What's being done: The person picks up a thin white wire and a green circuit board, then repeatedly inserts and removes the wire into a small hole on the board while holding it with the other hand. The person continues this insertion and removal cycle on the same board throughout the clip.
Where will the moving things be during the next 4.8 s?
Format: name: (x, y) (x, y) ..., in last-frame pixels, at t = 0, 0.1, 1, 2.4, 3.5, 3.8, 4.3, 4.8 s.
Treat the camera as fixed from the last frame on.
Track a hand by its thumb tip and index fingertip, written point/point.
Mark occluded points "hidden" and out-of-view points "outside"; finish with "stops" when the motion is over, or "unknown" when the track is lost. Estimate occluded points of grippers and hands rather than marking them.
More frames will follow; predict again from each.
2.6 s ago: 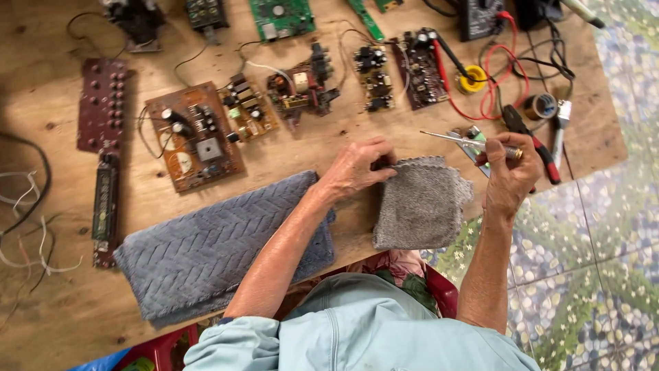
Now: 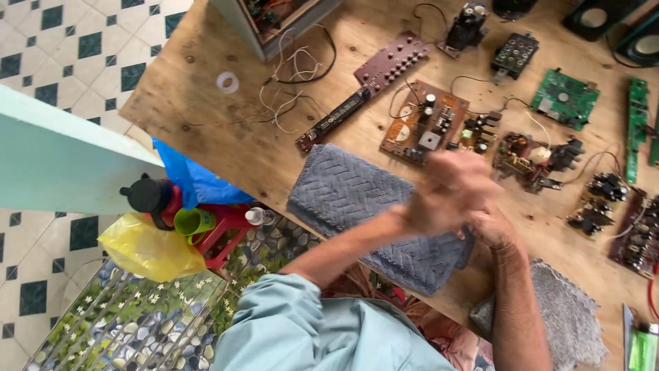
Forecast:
thin white wire: (276, 74) (276, 74) (281, 55) (291, 59) (264, 66) (260, 43) (467, 127) (497, 165)
left hand: (446, 151)/(452, 170) (397, 127)/(405, 141) (289, 83)/(292, 87) (290, 59)/(288, 60) (253, 68)/(253, 72) (254, 47)/(256, 35) (453, 130)/(458, 123) (496, 164)/(507, 162)
right hand: (491, 204)/(481, 206) (443, 204)/(431, 206) (443, 199)/(430, 194) (444, 200)/(430, 194) (443, 199)/(428, 193) (443, 199)/(429, 192) (476, 182)/(474, 160) (542, 164)/(530, 160)

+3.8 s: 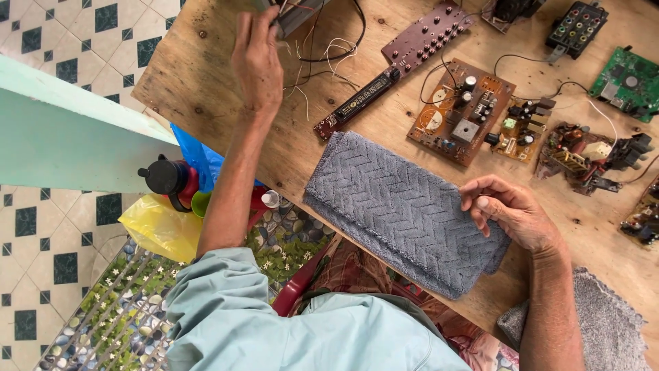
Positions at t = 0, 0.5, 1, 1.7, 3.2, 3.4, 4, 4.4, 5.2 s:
thin white wire: (278, 19) (555, 125) (617, 182) (577, 195) (622, 180) (620, 174) (605, 200) (596, 201) (590, 182)
left hand: (271, 25)/(273, 10) (500, 124)/(506, 117) (547, 165)/(561, 163) (558, 180)/(570, 175) (550, 146)/(539, 170) (548, 143)/(538, 166) (557, 162)/(556, 163) (567, 157)/(570, 156) (557, 173)/(555, 171)
right hand: (479, 201)/(462, 192) (520, 184)/(518, 158) (604, 166)/(588, 160) (586, 162)/(574, 157) (642, 168)/(635, 164) (652, 169)/(645, 170) (630, 164)/(627, 167) (594, 163)/(599, 165) (559, 166)/(565, 165)

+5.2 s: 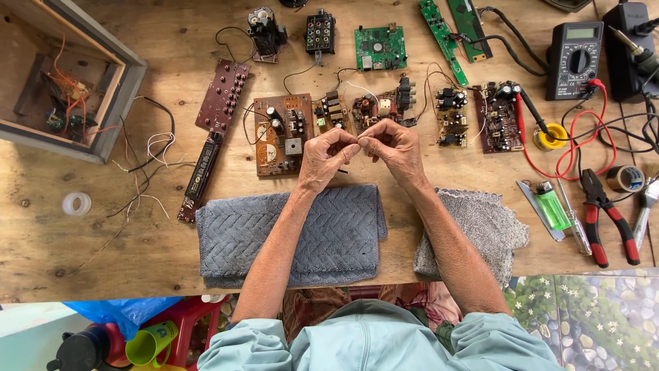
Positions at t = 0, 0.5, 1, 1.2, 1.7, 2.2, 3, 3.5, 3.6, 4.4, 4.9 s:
thin white wire: (359, 147) (359, 147) (355, 145) (358, 145) (373, 152) (371, 155) (397, 144) (389, 143) (406, 121) (449, 57) (452, 48)
left hand: (361, 145)/(360, 144) (359, 145)/(358, 145) (358, 146)/(358, 146) (352, 139)/(358, 146) (360, 151)/(369, 151) (370, 162)/(371, 155) (337, 133)/(347, 131) (388, 133)/(390, 127) (416, 115)/(419, 108) (432, 60)/(435, 58) (429, 56)/(432, 52)
right hand: (358, 139)/(363, 135) (362, 134)/(365, 131) (356, 140)/(360, 136) (361, 138)/(364, 135) (386, 123)/(384, 122) (379, 133)/(375, 132) (435, 108)/(432, 110) (398, 130)/(396, 131) (418, 118)/(414, 118) (495, 57)/(495, 52) (460, 64)/(472, 58)

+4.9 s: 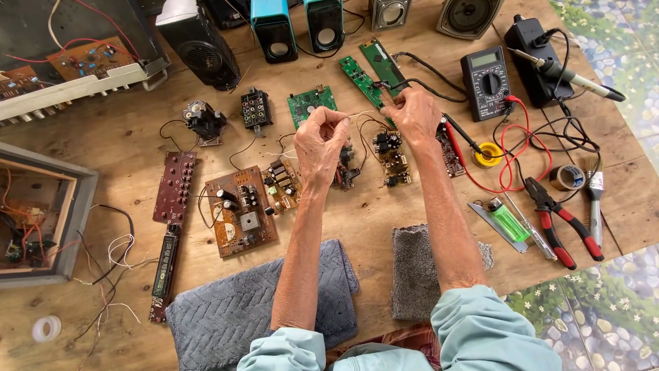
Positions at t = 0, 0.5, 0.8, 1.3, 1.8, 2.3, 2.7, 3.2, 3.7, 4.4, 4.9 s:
thin white wire: (362, 112) (357, 113) (357, 111) (358, 116) (352, 120) (353, 120) (351, 119) stops
long narrow green circuit board with buttons: (364, 85) (367, 83) (367, 78) (356, 86) (354, 93) (348, 99) (347, 98) (346, 97) (344, 101) (341, 103) (340, 97)
right hand: (386, 110)/(396, 102) (383, 113)/(391, 103) (386, 110)/(391, 102) (384, 138)/(389, 122) (385, 147)/(387, 131) (380, 150)/(383, 134) (379, 149)/(383, 133) (379, 148)/(382, 132) (378, 149)/(380, 134) (376, 150)/(377, 134) (374, 147)/(376, 130)

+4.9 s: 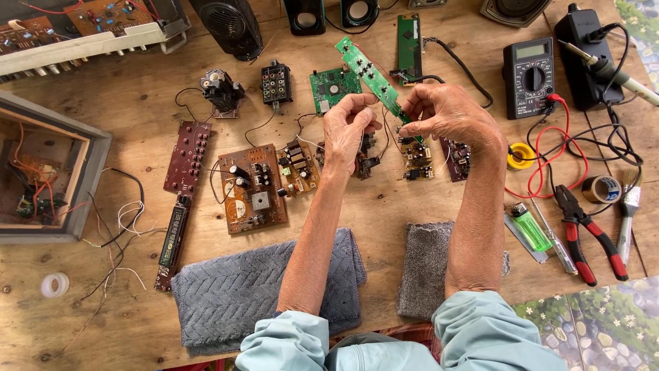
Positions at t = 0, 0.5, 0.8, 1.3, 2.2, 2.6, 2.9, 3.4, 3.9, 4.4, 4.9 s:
thin white wire: (376, 106) (376, 109) (377, 109) (377, 103) (375, 109) (371, 113) (367, 118) (364, 125) (364, 127) (367, 126) (368, 106)
left hand: (370, 111)/(375, 100) (374, 111)/(373, 103) (371, 107)/(365, 99) (370, 111)/(379, 85) (375, 103)/(379, 99) (372, 102)/(375, 97) (366, 102)/(366, 97) (363, 104)/(362, 99) (365, 107)/(366, 102) (367, 102)/(362, 96) (368, 105)/(362, 93)

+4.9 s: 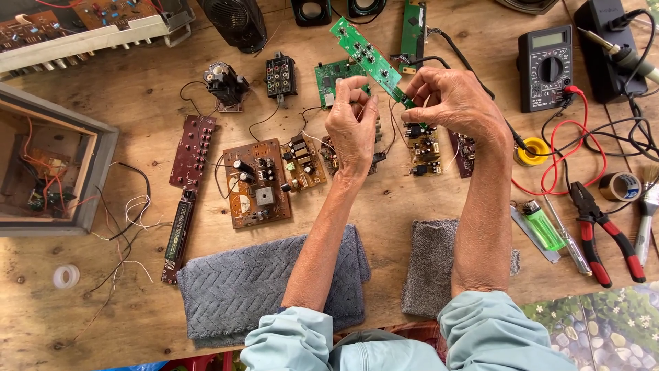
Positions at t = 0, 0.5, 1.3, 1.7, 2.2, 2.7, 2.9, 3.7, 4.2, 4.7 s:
long narrow green circuit board with buttons: (371, 60) (370, 59) (368, 64) (367, 64) (366, 67) (364, 67) (364, 68) (360, 70) (361, 67) (363, 64)
left hand: (373, 97)/(367, 85) (369, 98)/(372, 86) (367, 95)/(371, 90) (367, 94)/(371, 92) (369, 97)/(371, 95) (371, 95)/(369, 97) (370, 96)/(368, 99) (366, 100)/(366, 101) (368, 94)/(366, 98) (372, 94)/(364, 93)

